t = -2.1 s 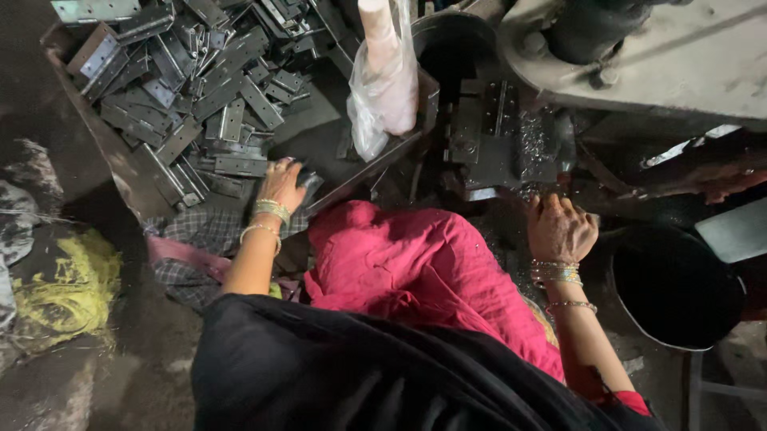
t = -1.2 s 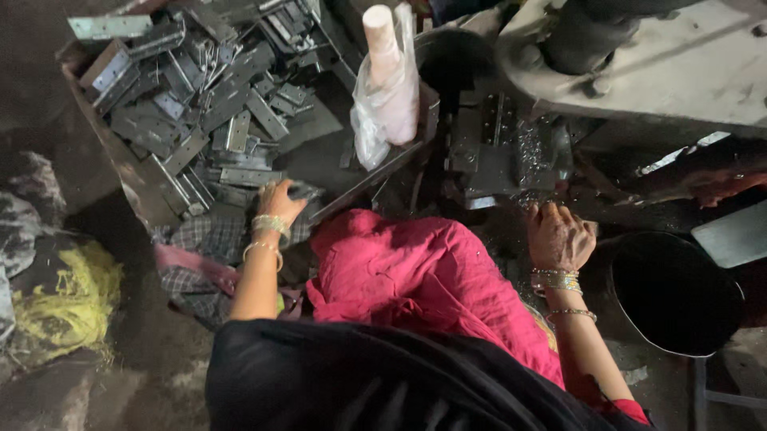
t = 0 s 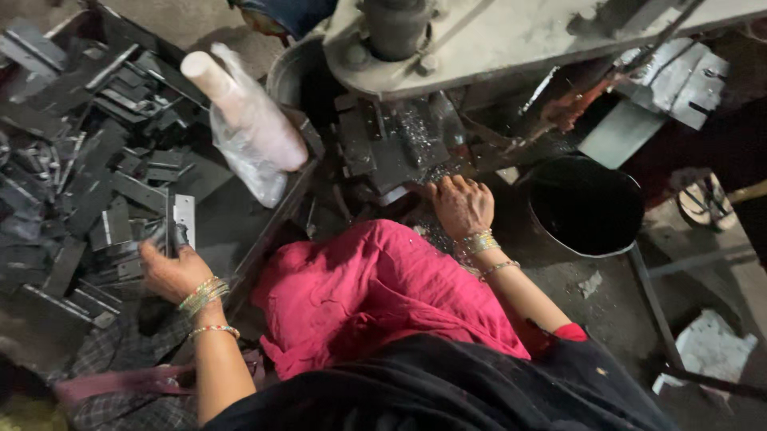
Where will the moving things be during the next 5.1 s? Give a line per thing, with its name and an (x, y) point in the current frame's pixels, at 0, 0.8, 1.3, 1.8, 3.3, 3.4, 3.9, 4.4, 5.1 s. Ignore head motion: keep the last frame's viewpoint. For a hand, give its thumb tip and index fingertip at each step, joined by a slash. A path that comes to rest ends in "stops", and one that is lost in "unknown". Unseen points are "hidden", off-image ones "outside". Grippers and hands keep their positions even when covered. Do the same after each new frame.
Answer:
steel hinge: (180, 223) (392, 153) (384, 150) (380, 138) hidden hidden (403, 144) (394, 169) (391, 156)
metal pipe lever handle: (441, 189) (451, 198) (457, 234) (460, 224) (464, 239) (461, 231) (452, 195) (451, 193) (459, 215)
left hand: (183, 244)/(160, 241) (405, 191)/(406, 164) (391, 179)/(386, 164) (392, 165)/(383, 155) (380, 142)/(377, 134) (384, 148)/(380, 135) (413, 165)/(406, 144) (406, 186)/(398, 183) (402, 183)/(398, 168)
right hand: (430, 186)/(446, 192) (433, 205)/(453, 201) (440, 238)/(451, 235) (442, 229)/(457, 228) (448, 240)/(461, 246) (444, 238)/(465, 243) (437, 198)/(456, 201) (426, 189)/(455, 205) (445, 214)/(459, 213)

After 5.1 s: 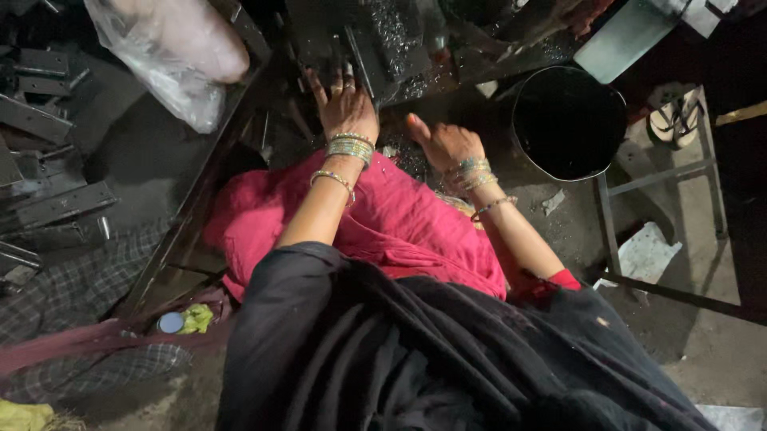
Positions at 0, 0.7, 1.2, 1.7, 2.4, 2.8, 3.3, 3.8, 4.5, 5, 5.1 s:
steel hinge: (354, 60) (346, 47) (341, 35) hidden hidden hidden hidden hidden hidden hidden hidden
steel hinge: hidden hidden hidden hidden (179, 109) (164, 117) (145, 128) (124, 140) (373, 150) (379, 133) (368, 115)
metal pipe lever handle: (434, 136) (430, 161) (431, 160) (433, 160) (441, 124) (435, 90) (430, 83) (423, 87) (447, 123) stops
left hand: (368, 97)/(363, 77) (355, 74)/(343, 43) (355, 46)/(351, 28) (344, 8)/outside (272, 110)/(258, 98) (215, 98)/(213, 108) (188, 87)/(173, 91) (148, 149)/(131, 125) (368, 134)/(364, 128) (352, 122)/(352, 112) (346, 107)/(342, 94)
right hand: (417, 134)/(432, 132) (417, 153)/(436, 167) (413, 150)/(430, 168) (418, 145)/(438, 163) (434, 124)/(448, 124) (411, 84)/(446, 92) (407, 81)/(442, 92) (399, 90)/(419, 83) (376, 152)/(370, 126) (393, 135)/(379, 115) (396, 114)/(411, 78)

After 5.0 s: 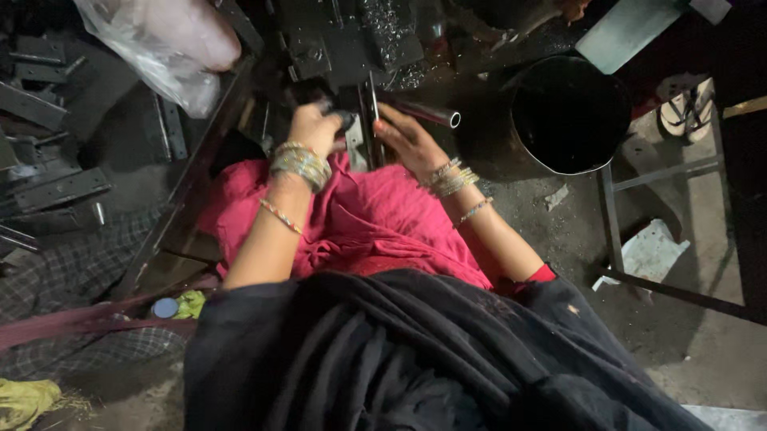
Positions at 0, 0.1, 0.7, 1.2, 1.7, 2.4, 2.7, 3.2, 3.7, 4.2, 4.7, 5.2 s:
steel hinge: (367, 122) (357, 104) (345, 41) (348, 51) (346, 50) (340, 39) (338, 22) (333, 17) (350, 39) (367, 61) (342, 60) (351, 51)
metal pipe lever handle: (431, 114) (431, 114) (425, 109) (430, 119) (437, 123) (430, 153) (433, 146) (429, 157) (431, 159) (426, 120) (425, 116) (435, 149)
left hand: (343, 111)/(344, 101) (337, 97)/(334, 84) (360, 71)/(351, 58) (365, 86)/(352, 72) (353, 84)/(346, 63) (362, 61)/(351, 30) (355, 56)/(345, 34) (347, 38)/(340, 3) (336, 36)/(332, 38) (377, 66)/(361, 43) (376, 77)/(350, 48) (362, 71)/(354, 52)
right hand: (379, 123)/(367, 104) (385, 103)/(399, 66) (412, 122)/(430, 120) (409, 132)/(434, 132) (417, 141)/(440, 144) (415, 155)/(428, 154) (414, 149)/(436, 148) (416, 153)/(430, 157) (411, 163)/(428, 165) (403, 132)/(426, 127) (402, 130)/(425, 122) (416, 151)/(435, 157)

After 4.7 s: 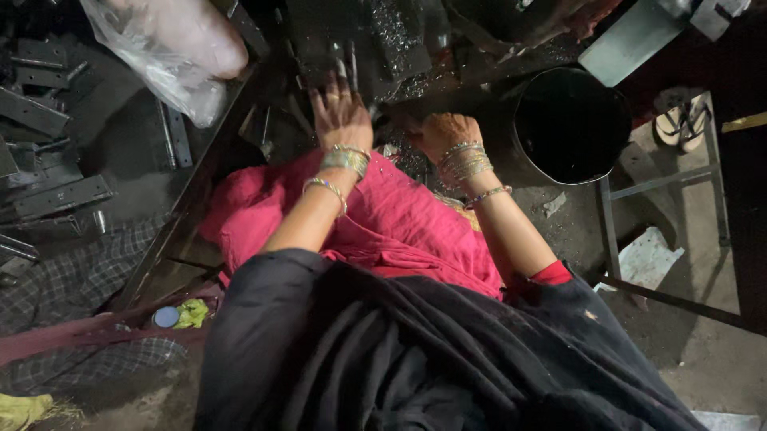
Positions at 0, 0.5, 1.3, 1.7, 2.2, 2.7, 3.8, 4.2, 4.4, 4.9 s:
steel hinge: (348, 69) (357, 60) (348, 42) (351, 39) hidden hidden hidden hidden hidden hidden
steel hinge: (175, 135) (175, 135) (175, 135) (175, 135) (175, 135) (175, 135) (161, 103) (157, 146) (240, 143) (363, 64)
metal pipe lever handle: (431, 127) (440, 159) (437, 155) (441, 155) (436, 161) (431, 156) (437, 95) (432, 100) (428, 109) (431, 114)
left hand: (382, 86)/(355, 57) (367, 80)/(359, 61) (371, 78)/(353, 62) (379, 75)/(356, 62) (362, 81)/(356, 69) (358, 44)/(352, 29) (186, 125)/(144, 127) (146, 150)/(137, 138) (214, 132)/(206, 109) (375, 107)/(372, 90)
right hand: (407, 140)/(431, 132) (420, 160)/(439, 167) (420, 158)/(437, 157) (419, 154)/(439, 156) (423, 164)/(433, 165) (419, 161)/(437, 157) (420, 84)/(441, 84) (414, 92)/(440, 96) (411, 101)/(431, 99) (408, 113)/(429, 101)

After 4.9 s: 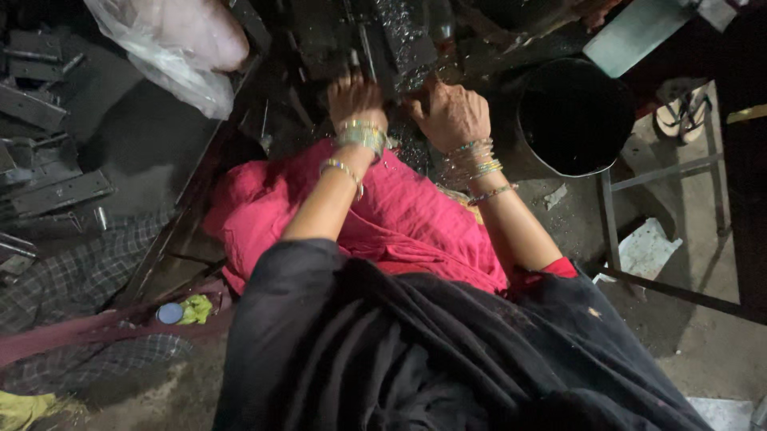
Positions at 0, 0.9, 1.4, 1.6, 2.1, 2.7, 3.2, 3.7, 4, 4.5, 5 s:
steel hinge: (364, 54) (358, 47) (356, 45) (356, 46) (351, 43) (342, 35) (359, 66) (375, 96) (385, 115) (352, 90) (355, 84)
metal pipe lever handle: (434, 105) (438, 145) (438, 131) (439, 149) (437, 154) (436, 152) (435, 140) (437, 151) (456, 169) (439, 166) (436, 176)
left hand: (375, 99)/(373, 81) (365, 80)/(363, 65) (364, 82)/(362, 60) (364, 89)/(360, 73) (362, 79)/(357, 68) (356, 69)/(352, 40) (341, 42)/(333, 29) (347, 71)/(342, 47) (379, 123)/(383, 97) (365, 104)/(362, 64) (363, 110)/(355, 91)
right hand: (411, 104)/(431, 92) (421, 138)/(439, 139) (419, 121)/(443, 142) (421, 134)/(437, 139) (417, 142)/(435, 153) (422, 141)/(434, 132) (416, 147)/(434, 147) (419, 151)/(432, 143) (432, 159)/(453, 157) (411, 156)/(438, 164) (415, 169)/(442, 181)

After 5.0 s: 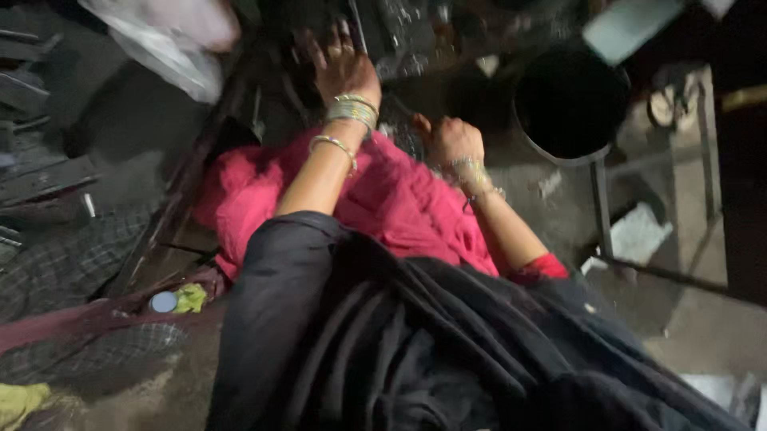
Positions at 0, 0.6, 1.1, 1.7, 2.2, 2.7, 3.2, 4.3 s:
steel hinge: (351, 30) (343, 16) outside hidden hidden hidden hidden hidden
steel hinge: hidden hidden hidden hidden hidden hidden (190, 116) (358, 30)
metal pipe lever handle: (434, 129) (437, 121) (440, 106) (432, 134) (429, 71) (425, 68) (440, 87) (430, 87)
left hand: (359, 61)/(350, 42) (366, 63)/(355, 58) (355, 39)/(349, 36) outside outside (54, 80)/(17, 74) (171, 109)/(149, 81) (362, 58)/(352, 51)
right hand: (413, 123)/(440, 139) (424, 116)/(436, 115) (430, 121)/(435, 105) (424, 118)/(438, 126) (408, 68)/(436, 85) (408, 53)/(442, 67) (339, 104)/(348, 65) (414, 103)/(430, 91)

